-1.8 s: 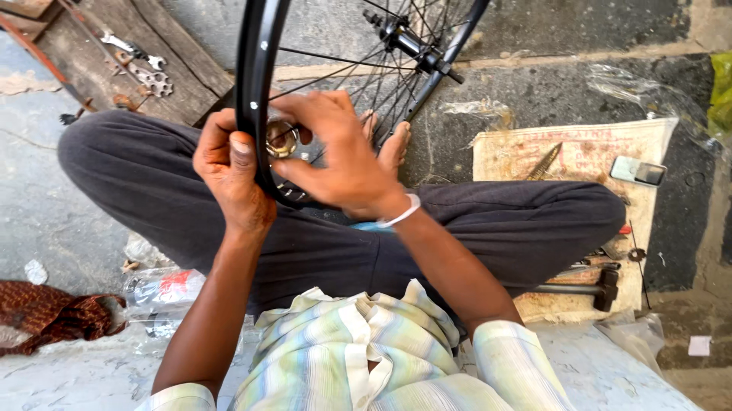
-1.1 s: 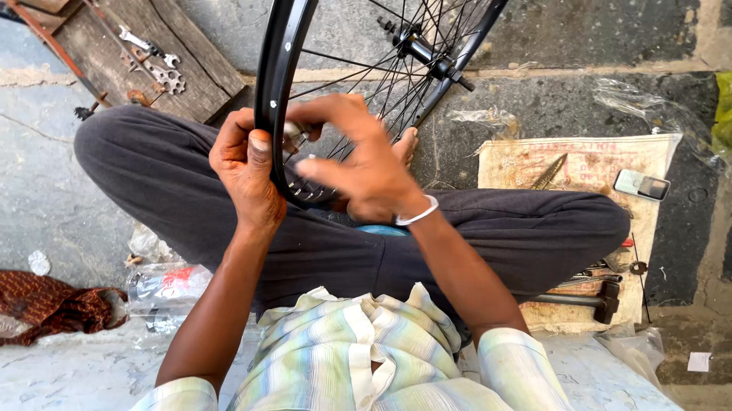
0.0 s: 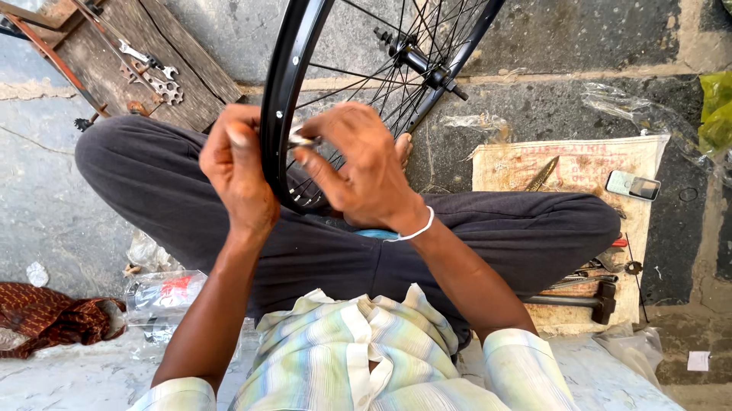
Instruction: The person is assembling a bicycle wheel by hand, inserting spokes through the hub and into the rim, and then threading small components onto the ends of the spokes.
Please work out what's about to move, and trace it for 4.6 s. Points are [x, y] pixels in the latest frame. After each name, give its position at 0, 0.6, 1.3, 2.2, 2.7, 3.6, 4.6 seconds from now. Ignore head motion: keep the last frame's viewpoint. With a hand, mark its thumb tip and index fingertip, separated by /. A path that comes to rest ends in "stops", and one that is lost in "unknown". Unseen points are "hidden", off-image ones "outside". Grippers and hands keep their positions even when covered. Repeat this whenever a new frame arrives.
black spoked bicycle wheel: [412, 59] [420, 52] [425, 55] [421, 52] [422, 50] [403, 40] [402, 39]
round silver spoke wrench: [300, 138] [289, 145] [291, 138] [285, 143] [284, 137] [284, 130] [303, 140]
left hand: [242, 124]/[270, 122] [254, 148]/[265, 147] [246, 148]/[256, 135] [250, 145]/[263, 133] [254, 145]/[261, 130] [237, 135]/[258, 134] [239, 135]/[258, 135]
right hand: [303, 158]/[306, 137] [304, 167]/[291, 136] [284, 154]/[286, 109] [291, 153]/[281, 110] [285, 140]/[279, 117] [296, 135]/[288, 110] [290, 163]/[307, 141]

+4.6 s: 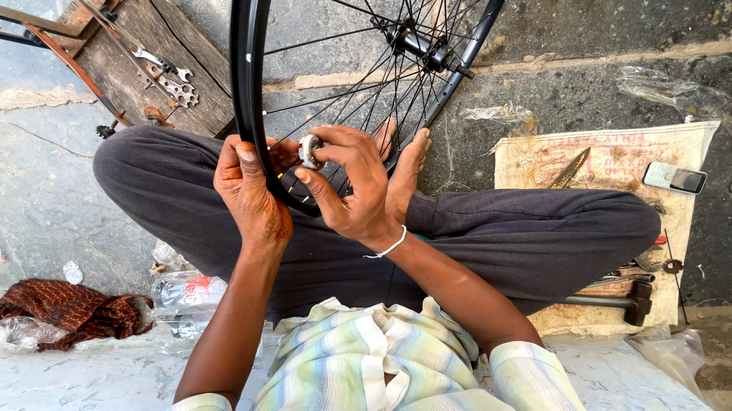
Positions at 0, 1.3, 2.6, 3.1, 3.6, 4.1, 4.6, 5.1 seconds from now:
black spoked bicycle wheel: [412, 43] [418, 45] [425, 50] [409, 50] [410, 58] [420, 57] [413, 55] [418, 59]
round silver spoke wrench: [310, 152] [277, 144] hidden [336, 135] [301, 153] [302, 153] [312, 151] [306, 154]
left hand: [246, 149]/[266, 147] [250, 154]/[259, 152] [261, 146]/[278, 143] [251, 109]/[278, 118] [267, 147]/[280, 139] [271, 148]/[282, 140] [275, 151]/[284, 141] [279, 150]/[287, 142]
right hand: [297, 175]/[314, 152] [288, 165]/[274, 126] [289, 159]/[281, 124] [327, 146]/[342, 125] [316, 175]/[305, 132] [299, 185]/[294, 144] [321, 161]/[312, 109] [313, 174]/[312, 154]

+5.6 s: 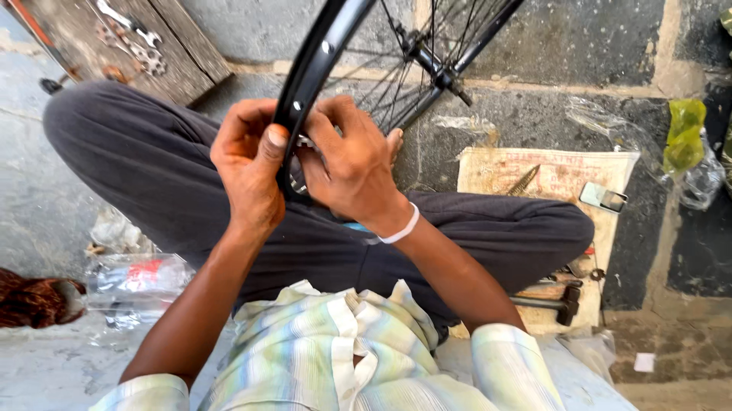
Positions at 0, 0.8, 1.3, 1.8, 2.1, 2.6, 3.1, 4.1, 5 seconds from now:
black spoked bicycle wheel: [423, 59] [446, 59] [447, 66] [447, 63] [444, 66] [448, 64] [452, 67] [453, 66] [453, 60]
round silver spoke wrench: [305, 142] [306, 110] [304, 113] [292, 94] [300, 102] [311, 103] stops
left hand: [279, 129]/[280, 112] [258, 100]/[264, 95] [258, 100]/[260, 99] [255, 94]/[264, 89] [275, 92]/[290, 81] [282, 81]/[285, 78] [288, 101]/[303, 94] [287, 83]/[292, 85] [276, 81]/[284, 77]
right hand: [306, 143]/[303, 119] [318, 127]/[308, 95] [311, 127]/[314, 96] [288, 120]/[297, 79] [293, 117]/[316, 100] [297, 107]/[321, 86] [302, 116]/[324, 100] [317, 111]/[338, 93] [303, 111]/[323, 95]

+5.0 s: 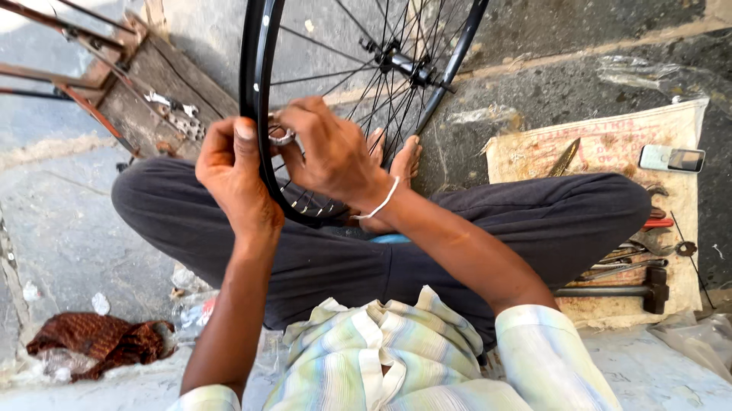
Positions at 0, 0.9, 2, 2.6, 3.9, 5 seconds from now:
black spoked bicycle wheel: [400, 63] [401, 67] [389, 71] [386, 70] [381, 82] [387, 77]
round silver spoke wrench: [279, 134] [280, 127] [281, 160] stops
left hand: [239, 127]/[251, 122] [249, 137]/[269, 127] [251, 165]/[262, 161] [246, 165]/[255, 153] [253, 157]/[272, 147] [250, 155]/[267, 141]
right hand: [275, 146]/[282, 128] [279, 160]/[282, 130] [286, 169]/[274, 144] [283, 167]/[279, 147] [280, 169]/[285, 152] [284, 166]/[286, 148]

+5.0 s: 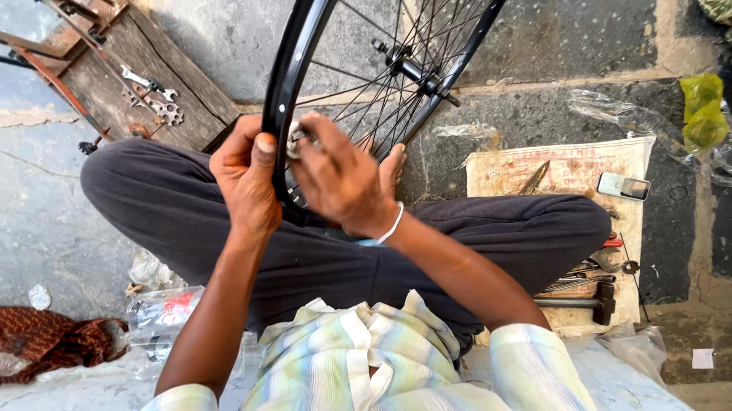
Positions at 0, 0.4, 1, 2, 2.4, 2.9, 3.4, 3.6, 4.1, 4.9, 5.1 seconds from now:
black spoked bicycle wheel: [412, 71] [414, 67] [414, 66] [417, 60] [426, 58] [427, 66] [426, 68] [431, 63] [422, 64] [428, 67] [425, 61]
round silver spoke wrench: [295, 139] [296, 129] [297, 132] [290, 118] [285, 125] [297, 124] [298, 118] [304, 121] [293, 126] [308, 136] [309, 121]
left hand: [269, 133]/[282, 120] [272, 135]/[290, 122] [265, 121]/[285, 127] [252, 118]/[263, 129] [250, 124]/[261, 117] [261, 126]/[269, 109] [263, 119]/[272, 112] [266, 125]/[277, 110] [264, 122]/[282, 107] [280, 131]/[282, 119] [273, 128]/[287, 121]
right hand: [296, 148]/[305, 129] [291, 147]/[305, 127] [297, 146]/[306, 135] [306, 153]/[299, 108] [282, 138]/[303, 125] [290, 133]/[314, 101] [292, 134]/[310, 123] [291, 132]/[309, 117] [290, 138]/[311, 122] [302, 140]/[311, 118] [312, 153]/[321, 125]

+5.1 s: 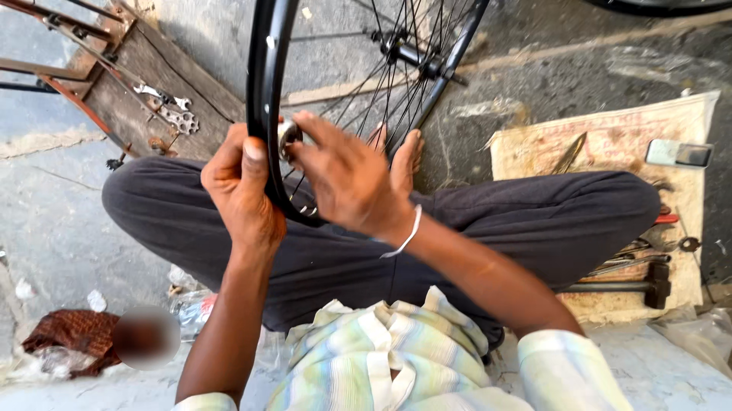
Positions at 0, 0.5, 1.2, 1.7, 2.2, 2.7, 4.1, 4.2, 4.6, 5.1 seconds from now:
black spoked bicycle wheel: [406, 55] [412, 54] [415, 64] [418, 72] [380, 61] [403, 54] [435, 51] [441, 45] [414, 51] [398, 56]
round silver spoke wrench: [288, 136] [289, 132] [297, 144] [305, 158] [327, 133] [297, 166] [320, 167] [324, 165] [304, 162] [304, 152]
left hand: [252, 147]/[270, 136] [259, 145]/[274, 137] [273, 156]/[285, 140] [275, 152]/[282, 142] [254, 148]/[275, 175] [271, 164]/[280, 157] [300, 169]/[310, 154] [296, 165]/[305, 149] [282, 160]/[289, 147] [271, 151]/[279, 142]
right hand: [299, 166]/[298, 140] [291, 172]/[293, 140] [302, 161]/[312, 147] [301, 159]/[308, 141] [331, 157]/[341, 125] [300, 179]/[295, 147] [328, 179]/[328, 159] [323, 182]/[327, 159] [305, 172]/[310, 157] [299, 164]/[304, 146]

